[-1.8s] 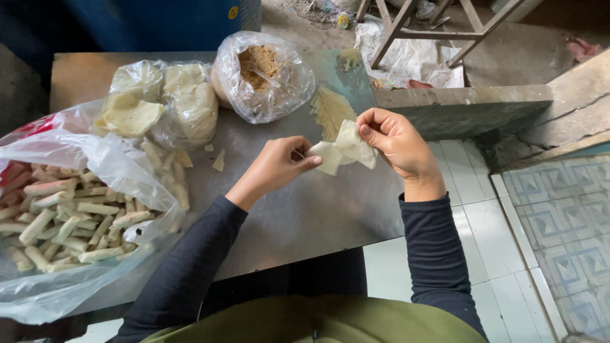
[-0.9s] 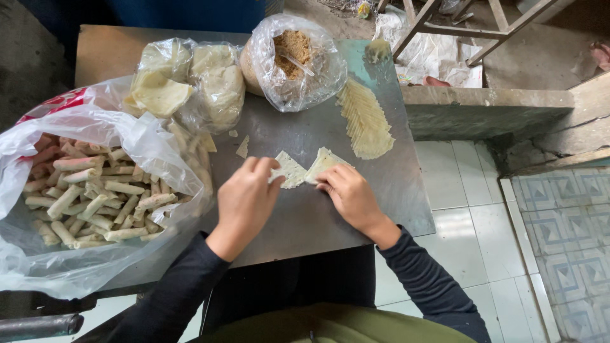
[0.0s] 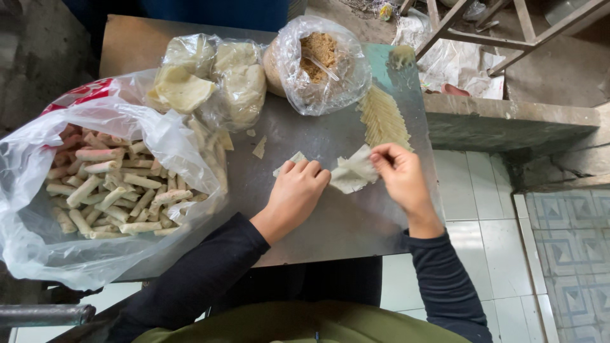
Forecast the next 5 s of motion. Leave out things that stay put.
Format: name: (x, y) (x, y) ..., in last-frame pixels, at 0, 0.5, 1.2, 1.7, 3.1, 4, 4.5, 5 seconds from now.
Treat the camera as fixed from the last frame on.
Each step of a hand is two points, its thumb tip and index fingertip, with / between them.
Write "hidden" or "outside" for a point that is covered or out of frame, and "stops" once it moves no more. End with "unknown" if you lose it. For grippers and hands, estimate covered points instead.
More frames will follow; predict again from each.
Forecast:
thin pastry wrapper: (294, 162) (294, 162) (294, 162) (294, 162) (285, 167) stops
thin pastry wrapper: (345, 177) (331, 198) (321, 200) stops
thin pastry wrapper: (362, 164) (369, 184) (370, 189) stops
small yellowish pastry scrap: (226, 140) (226, 140) (226, 140) (226, 140) (226, 140) (235, 132) (283, 179) (288, 180)
left hand: (321, 186)/(322, 183) (303, 212)/(306, 209) (273, 173)/(270, 165) (260, 199)/(254, 190) (282, 196)/(277, 174) (260, 188)/(254, 174) (273, 185)/(278, 170) (276, 177)/(271, 175)
right hand: (373, 155)/(369, 156) (376, 194)/(373, 185) (320, 95)/(326, 84) (272, 114)/(264, 106) (310, 159)/(284, 148) (253, 132)/(245, 127) (297, 183)/(292, 173) (298, 175)/(296, 170)

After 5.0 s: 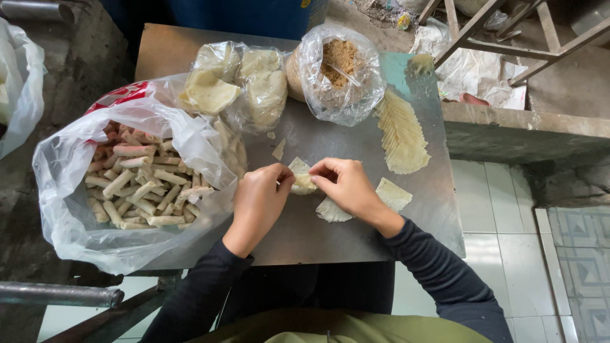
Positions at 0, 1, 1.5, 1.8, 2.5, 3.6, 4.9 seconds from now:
small clear plastic spoon: (339, 72) (339, 72) (339, 72) (339, 72) (348, 57) (360, 116) (369, 83)
left hand: (292, 179)/(287, 177) (289, 183)/(285, 174) (289, 179)/(285, 175) (288, 175)/(283, 179) (285, 179)/(275, 181) (283, 177)/(277, 168) (285, 179)/(284, 162)
right hand: (313, 178)/(312, 173) (318, 177)/(318, 167) (309, 174)/(308, 171) (348, 126)/(354, 116) (355, 47)/(353, 50) (401, 110)/(390, 114) (397, 110)/(389, 98)

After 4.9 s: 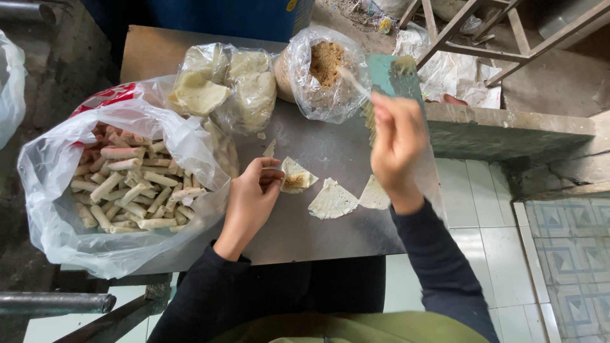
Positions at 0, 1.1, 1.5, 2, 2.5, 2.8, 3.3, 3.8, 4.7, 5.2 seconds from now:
thin pastry wrapper: (296, 176) (295, 176) (293, 176) (291, 173) (290, 172) (293, 174) (291, 170) (293, 173) (293, 170) (291, 159)
small clear plastic spoon: (356, 84) (322, 71) stops
left hand: (277, 179)/(275, 162) (288, 195)/(287, 183) (279, 193)/(289, 181) (280, 188)/(289, 181) (286, 176)/(282, 176) (286, 173)/(284, 169) (282, 178)/(282, 178) (289, 180)/(285, 180) (289, 175)/(287, 173) (280, 139)/(270, 132)
right hand: (384, 110)/(376, 98) (315, 179)/(318, 176) (302, 185)/(303, 172) (299, 188)/(293, 178) (297, 174)/(295, 172) (296, 170)/(300, 161) (297, 173)/(298, 172) (297, 170)/(300, 166) (300, 172)/(301, 166) (293, 146)/(300, 148)

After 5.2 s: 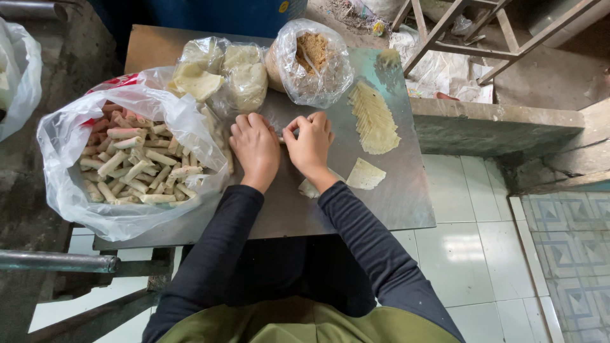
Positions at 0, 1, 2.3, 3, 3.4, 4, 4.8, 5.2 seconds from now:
thin pastry wrapper: (281, 140) (179, 142) hidden hidden hidden hidden hidden hidden
thin pastry wrapper: (309, 189) (316, 180) (313, 173) (306, 174) (306, 174) (306, 174) (306, 174) (299, 178)
small clear plastic spoon: (309, 61) (309, 61) (310, 49) (318, 52) (328, 50) (327, 53) (345, 107) (321, 185)
left hand: (271, 123)/(262, 117) (176, 151)/(166, 151) (290, 177)/(288, 165) (295, 176)/(287, 174) (291, 174)/(287, 168) (282, 180)/(278, 172) (280, 188)/(274, 180) (280, 186)/(275, 178)
right hand: (284, 131)/(291, 133) (323, 186)/(323, 185) (311, 49)/(316, 38) (324, 48)/(321, 45) (339, 40)/(336, 42) (337, 44)/(333, 48) (379, 102)/(371, 103) (342, 178)/(334, 179)

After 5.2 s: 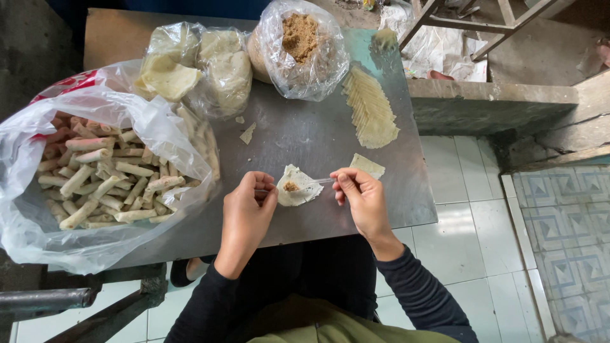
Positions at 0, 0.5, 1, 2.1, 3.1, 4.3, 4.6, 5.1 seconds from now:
thin pastry wrapper: (297, 187) (297, 186) (299, 186) (294, 177) (294, 177) (292, 175) (294, 175) (291, 157)
small clear plastic spoon: (318, 182) (317, 197) (341, 70) (293, 52) stops
left hand: (275, 190)/(269, 181) (275, 188)/(269, 180) (281, 190)/(280, 181) (282, 207)/(288, 199) (287, 190)/(283, 185) (285, 177)/(286, 176) (286, 176)/(283, 175) (284, 135)/(274, 123)
right hand: (342, 176)/(333, 177) (344, 205)/(337, 203) (375, 94)/(368, 85) (302, 198)/(304, 186) (297, 184)/(299, 181) (298, 177)/(304, 171) (301, 175)/(303, 172) (296, 135)/(304, 131)

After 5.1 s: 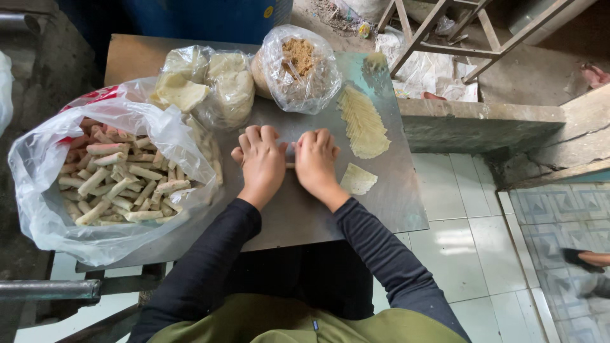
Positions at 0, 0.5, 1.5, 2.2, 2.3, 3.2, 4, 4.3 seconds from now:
thin pastry wrapper: (290, 164) (277, 178) hidden hidden hidden hidden hidden hidden
thin pastry wrapper: (358, 179) (355, 178) (282, 174) (293, 170) (293, 170) (289, 173) stops
small clear plastic spoon: (291, 69) (291, 69) (291, 69) (285, 63) (286, 56) (305, 59) (307, 167) (303, 176)
left hand: (284, 146)/(275, 135) (279, 166)/(275, 165) (182, 171)/(176, 167) (280, 176)/(274, 176) (276, 174)/(273, 170) (272, 175)/(271, 169) (270, 181)/(269, 169) (269, 180)/(268, 168)
right hand: (295, 146)/(302, 143) (349, 197)/(352, 191) (291, 167)/(288, 161) (289, 71)/(281, 60) (289, 53)/(284, 45) (319, 52)/(310, 55) (330, 163)/(320, 163) (326, 175)/(317, 173)

